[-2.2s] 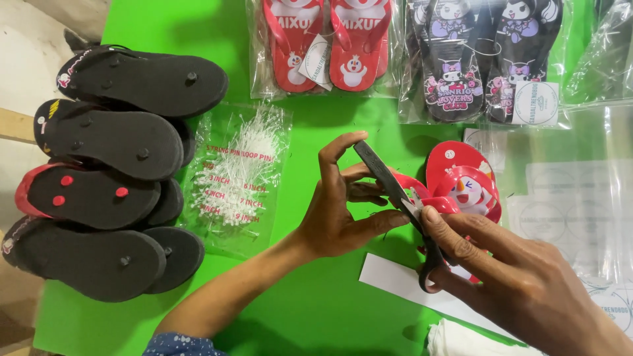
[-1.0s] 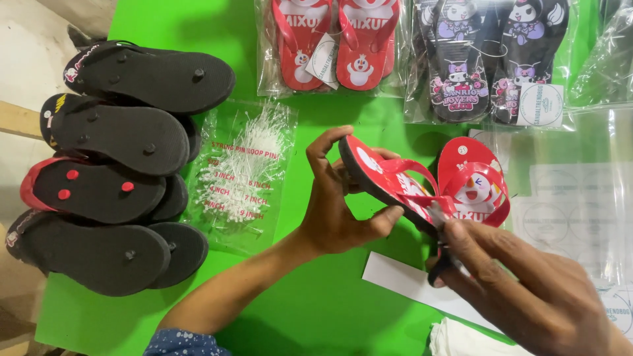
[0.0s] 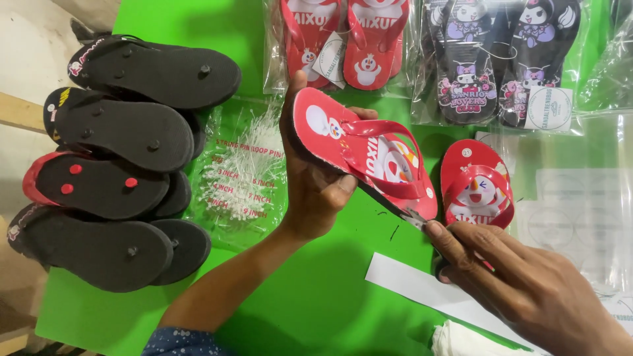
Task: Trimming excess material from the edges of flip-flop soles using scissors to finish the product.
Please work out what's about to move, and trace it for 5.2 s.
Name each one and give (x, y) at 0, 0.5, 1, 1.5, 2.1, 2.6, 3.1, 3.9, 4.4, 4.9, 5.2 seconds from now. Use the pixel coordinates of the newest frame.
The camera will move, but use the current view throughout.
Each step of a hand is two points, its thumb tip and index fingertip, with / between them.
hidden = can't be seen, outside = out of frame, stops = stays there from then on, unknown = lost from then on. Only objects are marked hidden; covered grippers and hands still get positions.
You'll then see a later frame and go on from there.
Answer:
red snowman-print flip-flop: (366, 156) (371, 157) (374, 160) (373, 161) (377, 163) (380, 166) (385, 167) (385, 168) (385, 168) (375, 153) (394, 155)
left hand: (363, 159)/(298, 80) (366, 171)/(314, 86) (365, 180)/(318, 90) (366, 179)/(321, 91) (370, 180)/(328, 94) (375, 185)/(334, 95) (381, 187)/(342, 98) (382, 189)/(344, 99) (385, 188)/(345, 98) (343, 141)/(322, 99) (378, 173)/(370, 121)
right hand: (446, 277)/(434, 235) (434, 272)/(423, 230) (433, 272)/(426, 231) (432, 279)/(427, 231) (432, 279)/(424, 233) (427, 280)/(424, 233) (426, 281)/(423, 232) (430, 274)/(424, 231) (432, 269)/(428, 224) (429, 274)/(441, 233) (420, 267)/(437, 236)

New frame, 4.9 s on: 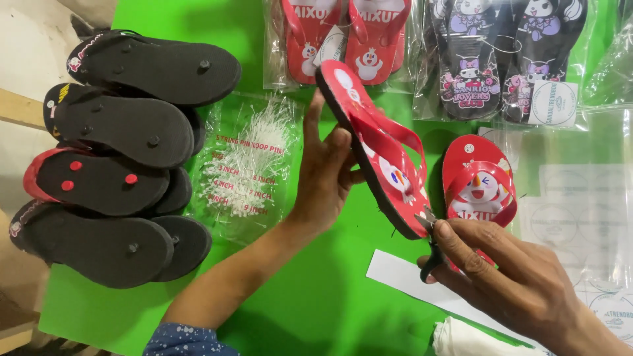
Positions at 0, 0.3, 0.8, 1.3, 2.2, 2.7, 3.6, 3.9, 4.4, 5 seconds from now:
red snowman-print flip-flop: (376, 148) (395, 151) (377, 137) (375, 136) (376, 134) (373, 132) (379, 133) (377, 141) (387, 140) (383, 117)
black-handled scissors: (435, 244) (433, 242) (429, 236) (435, 228) (431, 227) (424, 225) (421, 226) (440, 220) (445, 215) (458, 205)
left hand: (343, 136)/(322, 95) (378, 169)/(371, 117) (378, 175)/(377, 118) (385, 177)/(368, 116) (384, 172)/(372, 118) (376, 170)/(382, 125) (380, 173)/(387, 127) (348, 174)/(398, 148) (347, 164)/(410, 152) (368, 150)/(366, 108)
right hand: (429, 271)/(441, 230) (421, 264)/(438, 232) (420, 258)/(424, 229) (434, 251)/(432, 222) (431, 253)/(427, 223) (426, 244)/(420, 216) (423, 244)/(417, 218) (437, 242)/(444, 211) (434, 237)/(453, 203) (448, 228)/(463, 187)

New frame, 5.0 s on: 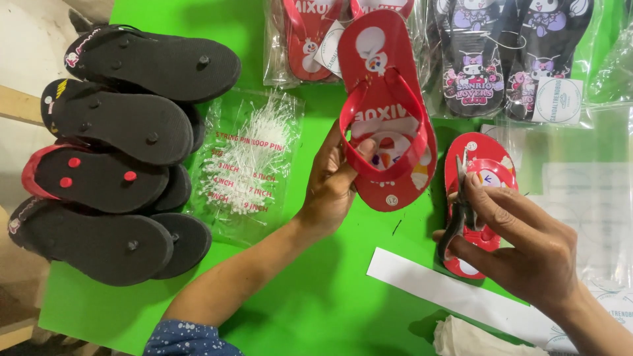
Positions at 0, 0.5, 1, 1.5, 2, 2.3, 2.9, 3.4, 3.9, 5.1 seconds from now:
red snowman-print flip-flop: (386, 114) (354, 129) (359, 132) (359, 131) (363, 131) (367, 132) (371, 133) (376, 135) (377, 137) (388, 148)
black-handled scissors: (461, 203) (443, 213) (449, 211) (447, 213) (450, 212) (451, 213) (451, 214) (452, 213) (452, 218) (452, 222)
left hand: (370, 147)/(368, 104) (378, 162)/(369, 126) (385, 168)/(376, 137) (386, 168)/(378, 132) (385, 171)/(382, 138) (392, 174)/(390, 137) (393, 177)/(392, 134) (392, 182)/(388, 132) (387, 184)/(363, 115) (395, 196)/(401, 146)
right hand: (451, 226)/(466, 185) (437, 243)/(446, 195) (444, 234)/(452, 195) (444, 237)/(444, 199) (450, 241)/(450, 202) (449, 241)/(451, 203) (448, 242)/(450, 204) (446, 237)/(452, 199) (451, 257)/(452, 205) (454, 264)/(453, 211)

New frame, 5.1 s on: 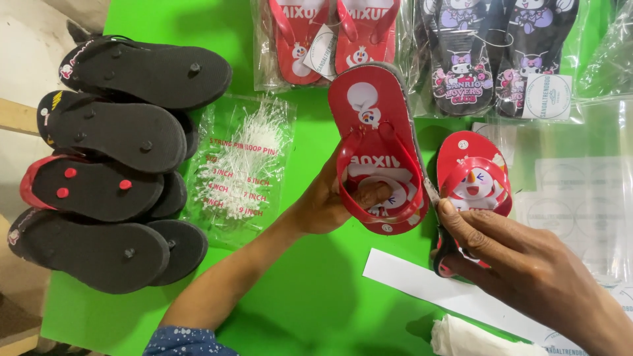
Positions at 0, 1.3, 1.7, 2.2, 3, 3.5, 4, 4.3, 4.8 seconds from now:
red snowman-print flip-flop: (377, 150) (386, 161) (389, 163) (391, 168) (396, 174) (398, 177) (399, 181) (403, 184) (405, 189)
left hand: (386, 198)/(390, 148) (390, 205)/(396, 155) (390, 209)/(398, 154) (387, 217)/(397, 158) (395, 218)/(403, 164) (397, 217)/(409, 173) (396, 224)/(406, 171) (394, 230)/(405, 172) (401, 234)/(411, 179)
right hand: (446, 264)/(443, 211) (439, 264)/(442, 207) (444, 258)/(444, 206) (445, 261)/(443, 204) (445, 263)/(446, 208) (448, 268)/(448, 211) (448, 265)/(451, 241) (451, 265)/(455, 247) (451, 262)/(451, 239)

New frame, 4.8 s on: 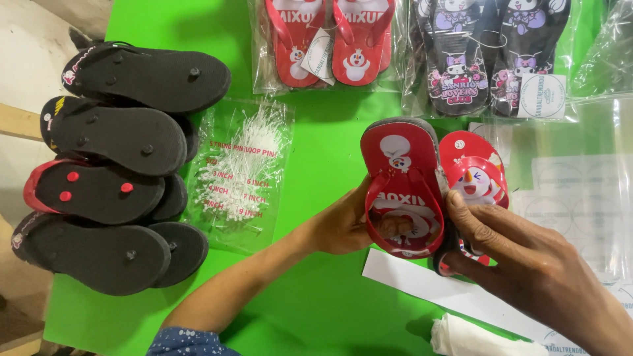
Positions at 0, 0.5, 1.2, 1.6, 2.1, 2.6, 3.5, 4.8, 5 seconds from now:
red snowman-print flip-flop: (403, 189) (404, 190) (405, 192) (405, 194) (406, 195) (407, 197) (412, 203) stops
black-handled scissors: (450, 217) (451, 216) (450, 210) (450, 210) (451, 211) (452, 211) (457, 208) (460, 211) (464, 209)
left hand: (399, 234)/(408, 180) (399, 234)/(408, 183) (399, 236)/(409, 186) (399, 241)/(409, 190) (396, 237)/(411, 192) (399, 239)/(413, 194) (402, 246)/(417, 199) (397, 248)/(416, 185) (395, 251)/(415, 182)
right hand: (449, 261)/(448, 238) (450, 260)/(452, 244) (451, 247)/(451, 199) (452, 249)/(452, 200) (451, 247)/(453, 202) (453, 243)/(452, 200) (456, 238)/(457, 193) (459, 256)/(459, 193) (463, 249)/(459, 192)

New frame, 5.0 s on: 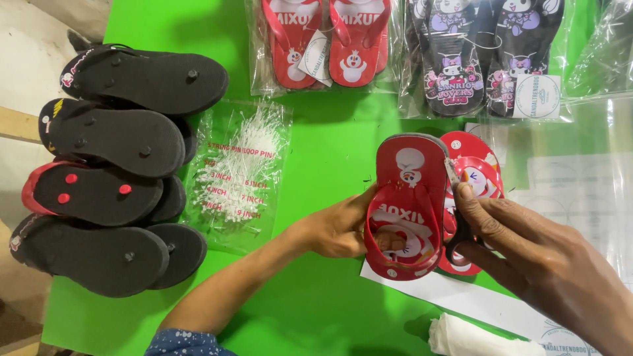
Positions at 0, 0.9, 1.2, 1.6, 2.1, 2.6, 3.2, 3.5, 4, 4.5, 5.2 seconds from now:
red snowman-print flip-flop: (408, 207) (409, 209) (409, 210) (408, 210) (408, 211) (412, 196) (426, 218) (452, 186) (417, 169) (346, 121) (360, 122)
black-handled scissors: (461, 208) (463, 206) (464, 207) (463, 205) (467, 204) (482, 191) (521, 173) (590, 143) (542, 159) (445, 218) (448, 222)
left hand: (393, 251)/(413, 182) (399, 249)/(420, 211) (399, 248)/(422, 216) (399, 248)/(420, 219) (398, 252)/(420, 219) (396, 234)/(408, 195) (400, 244)/(406, 231) (329, 183)/(398, 148) (407, 221)/(416, 200) (368, 176)/(364, 148) (377, 181)/(383, 164)
right hand: (460, 248)/(456, 191) (464, 247)/(456, 191) (463, 251)/(454, 194) (462, 246)/(457, 194) (467, 245)/(461, 192) (482, 223)/(480, 171) (497, 221)/(530, 140) (534, 177)/(605, 91) (488, 193)/(564, 118) (428, 247)/(439, 196) (440, 237)/(436, 199)

